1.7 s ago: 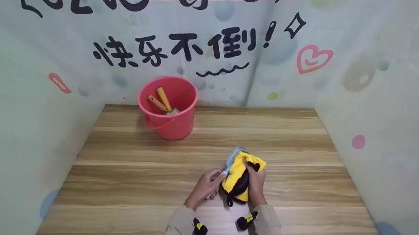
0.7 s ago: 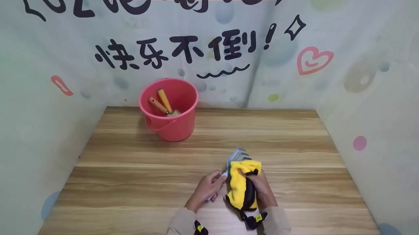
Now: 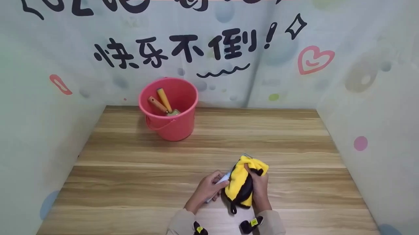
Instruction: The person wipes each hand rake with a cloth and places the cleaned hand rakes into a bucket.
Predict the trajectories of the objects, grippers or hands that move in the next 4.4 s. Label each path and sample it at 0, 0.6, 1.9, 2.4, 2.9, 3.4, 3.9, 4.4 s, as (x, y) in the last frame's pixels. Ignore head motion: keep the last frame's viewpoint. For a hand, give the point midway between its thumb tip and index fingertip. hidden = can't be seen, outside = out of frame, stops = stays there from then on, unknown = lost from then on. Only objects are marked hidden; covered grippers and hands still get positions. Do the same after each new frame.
light blue hand rake: (227, 176) (227, 174) (227, 177) (217, 169) (221, 172) (225, 178) (225, 178) (214, 172)
yellow and black cloth: (244, 182) (248, 179) (245, 180) (254, 174) (241, 184) (239, 182) (243, 178) (241, 177)
left hand: (228, 177) (226, 175) (226, 179) (216, 170) (220, 174) (224, 178) (222, 179) (213, 174)
right hand: (246, 158) (255, 156) (247, 158) (260, 154) (241, 163) (244, 167) (246, 162) (247, 159)

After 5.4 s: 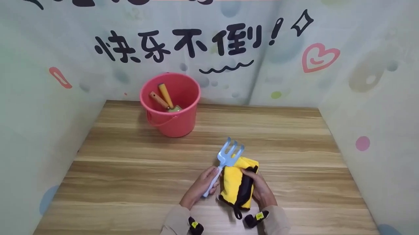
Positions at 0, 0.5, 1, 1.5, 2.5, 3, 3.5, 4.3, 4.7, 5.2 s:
light blue hand rake: (221, 167) (225, 169) (229, 172) (216, 164) (226, 169) (227, 172) (221, 166) (226, 169) (229, 172) (230, 174)
yellow and black cloth: (239, 184) (246, 180) (251, 177) (256, 174) (248, 177) (251, 175) (254, 174) (239, 186) (244, 183) (251, 179)
left hand: (219, 168) (222, 172) (224, 174) (216, 166) (224, 171) (224, 172) (220, 168) (223, 171) (225, 174) (226, 175)
right hand: (239, 164) (250, 160) unknown

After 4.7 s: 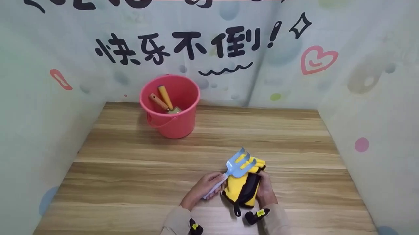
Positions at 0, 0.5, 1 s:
yellow and black cloth: (243, 184) (250, 180) (257, 176)

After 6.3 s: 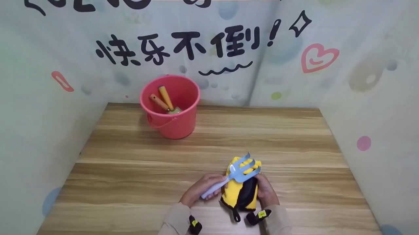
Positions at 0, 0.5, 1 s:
yellow and black cloth: (240, 187) (247, 179) (255, 172)

